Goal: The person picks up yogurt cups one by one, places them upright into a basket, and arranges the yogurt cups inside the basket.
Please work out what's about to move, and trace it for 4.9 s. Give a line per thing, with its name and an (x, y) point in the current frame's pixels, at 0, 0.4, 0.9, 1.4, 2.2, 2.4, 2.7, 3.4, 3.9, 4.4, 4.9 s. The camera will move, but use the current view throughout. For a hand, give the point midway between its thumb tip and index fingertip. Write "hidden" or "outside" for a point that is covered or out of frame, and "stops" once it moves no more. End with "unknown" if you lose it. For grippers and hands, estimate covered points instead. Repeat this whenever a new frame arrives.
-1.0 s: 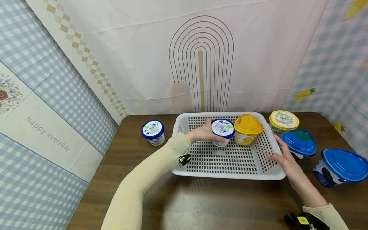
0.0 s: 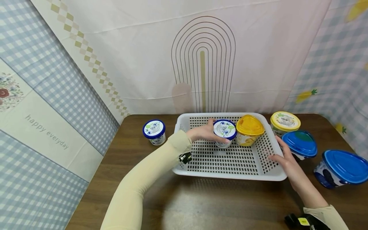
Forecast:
left hand: (222, 129) (220, 124) (208, 112) (184, 105) (146, 105) (143, 106) (143, 111) (147, 123) (150, 128) (150, 130) (151, 130)

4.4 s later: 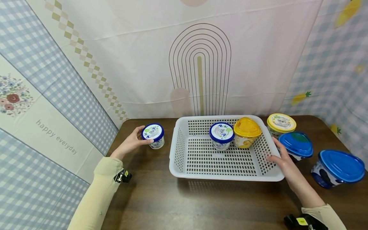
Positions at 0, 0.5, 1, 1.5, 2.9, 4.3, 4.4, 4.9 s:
white yogurt cup with blue-rimmed round lid: (154, 135) (154, 136) (154, 135) (153, 135) (158, 111) (193, 118) (194, 119) (195, 123)
left hand: (149, 133) (150, 134) (151, 133) (150, 133) (154, 108) (192, 114) (193, 116) (194, 120)

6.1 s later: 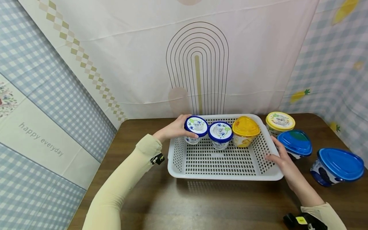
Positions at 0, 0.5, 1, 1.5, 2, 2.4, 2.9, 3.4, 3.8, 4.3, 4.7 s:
left hand: (195, 125) (196, 127) (197, 127) (197, 128) (196, 129) (197, 130) (196, 132) (195, 133) (196, 132) (186, 120) (177, 122)

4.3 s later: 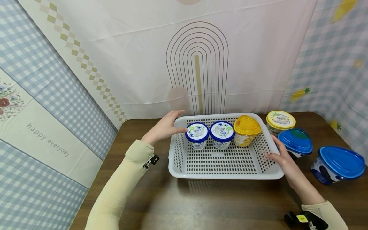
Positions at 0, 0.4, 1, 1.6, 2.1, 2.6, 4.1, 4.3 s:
left hand: (187, 120) (178, 121) (175, 133) (178, 136) stops
right hand: (270, 144) (270, 143) (270, 143) (270, 143) (270, 143) (270, 143) (294, 162) (312, 166)

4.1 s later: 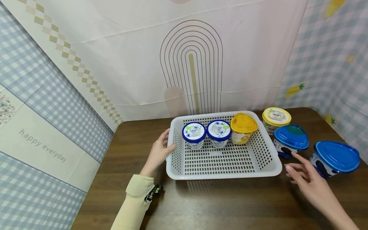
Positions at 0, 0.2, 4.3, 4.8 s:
right hand: (291, 158) (309, 162) unknown

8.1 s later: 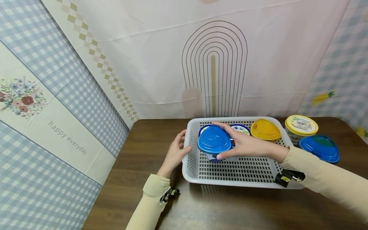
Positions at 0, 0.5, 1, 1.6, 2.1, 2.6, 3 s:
yogurt tub with blue triangular lid: (214, 142) (209, 150) (206, 159) (205, 165) stops
right hand: (216, 138) (210, 146) (208, 154) (206, 160) (206, 159) (205, 158) (206, 155)

